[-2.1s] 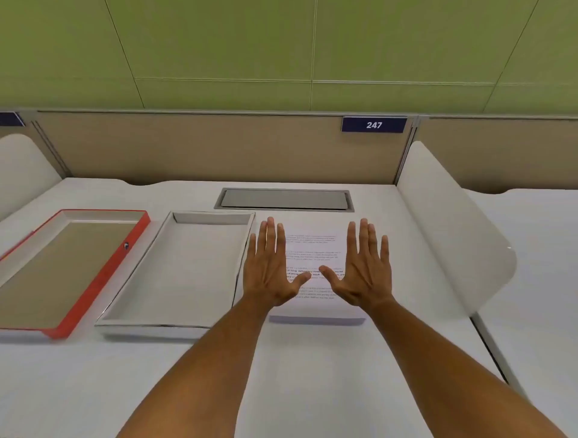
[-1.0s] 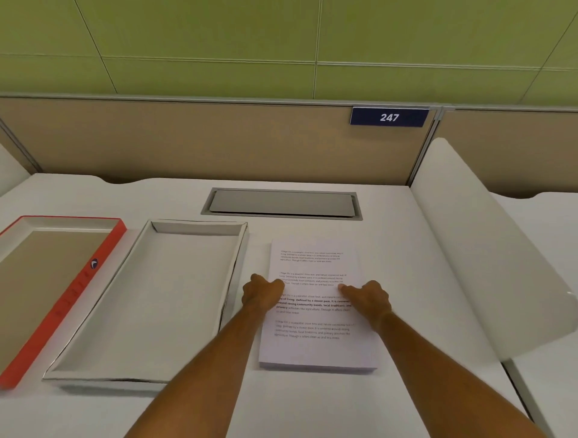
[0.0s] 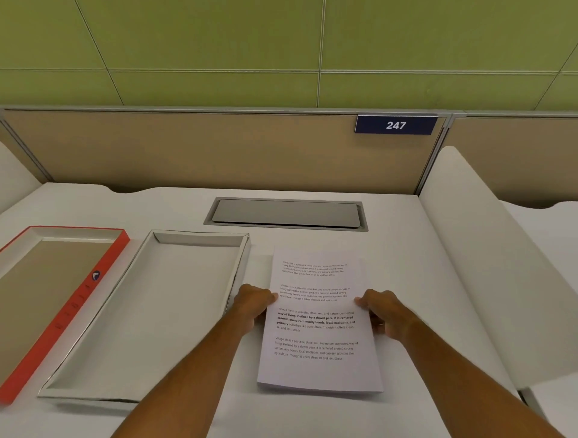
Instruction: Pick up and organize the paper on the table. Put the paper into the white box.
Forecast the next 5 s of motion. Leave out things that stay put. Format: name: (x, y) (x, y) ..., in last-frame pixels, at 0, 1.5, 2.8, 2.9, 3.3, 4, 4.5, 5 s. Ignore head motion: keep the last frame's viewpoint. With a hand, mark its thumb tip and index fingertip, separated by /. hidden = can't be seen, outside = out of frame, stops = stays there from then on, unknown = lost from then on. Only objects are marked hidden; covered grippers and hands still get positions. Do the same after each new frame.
stack of printed white paper: (319, 318) (329, 268) (323, 272) (323, 271) (322, 267) (221, 254) (165, 296) (170, 304)
left hand: (275, 298)/(272, 300) (294, 218)/(285, 210) (268, 260)/(264, 248) (267, 266)/(262, 254) (266, 264)/(261, 254) (150, 245)/(149, 238) (123, 275)/(112, 266) (139, 282)/(131, 277)
right hand: (360, 302)/(357, 304) (374, 222)/(370, 210) (374, 268)/(374, 255) (373, 275)/(374, 264) (374, 272)/(373, 265) (273, 242)/(267, 236) (214, 280)/(216, 279) (211, 284)/(216, 286)

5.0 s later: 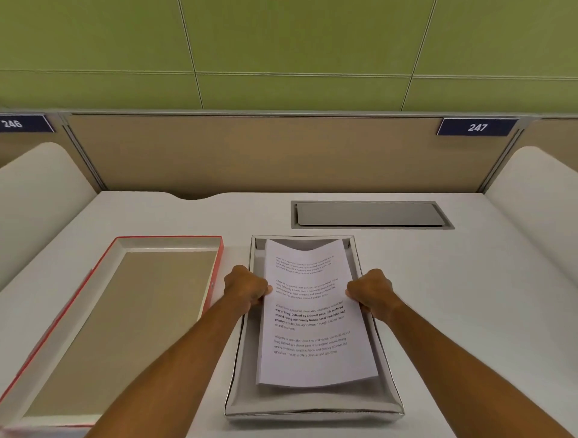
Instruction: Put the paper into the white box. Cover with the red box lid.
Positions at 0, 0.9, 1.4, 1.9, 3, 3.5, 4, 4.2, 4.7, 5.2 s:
left hand: (271, 289)/(259, 285) (268, 259)/(263, 279) (260, 246)/(267, 280) (298, 380)/(266, 307) (277, 383)/(262, 317) (304, 375)/(270, 310) (299, 362)/(260, 299) (288, 368)/(245, 304) (238, 389)/(189, 326) (195, 343)/(186, 340)
right hand: (349, 287)/(355, 289) (338, 287)/(344, 293) (340, 260)/(335, 281) (328, 387)/(342, 311) (344, 378)/(345, 316) (334, 382)/(341, 308) (293, 355)/(320, 285) (285, 369)/(312, 291) (233, 408)/(269, 315) (200, 367)/(247, 299)

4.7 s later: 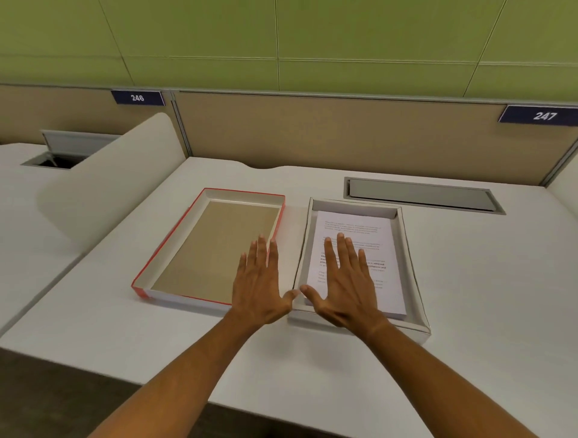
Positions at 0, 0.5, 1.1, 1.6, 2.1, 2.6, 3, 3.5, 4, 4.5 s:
red box lid: (223, 246) (219, 245) (220, 219) (245, 206) (305, 227) (359, 251) (358, 256) (357, 261) stops
left hand: (301, 287)/(270, 237) (266, 262)/(258, 261) (243, 197)/(244, 204) (190, 160)/(196, 164) (244, 207)/(247, 221) (302, 237)/(297, 248) (304, 244)/(298, 252) (304, 249)/(299, 257) (302, 250)/(297, 249) (304, 247)/(299, 246)
right hand: (302, 284)/(329, 237) (278, 262)/(312, 228) (281, 235)/(305, 213) (297, 236)/(284, 239) (368, 235)/(359, 239) (422, 253)/(411, 261) (420, 257)/(411, 264) (415, 260)/(412, 267) (414, 261)/(415, 263) (413, 253)/(415, 257)

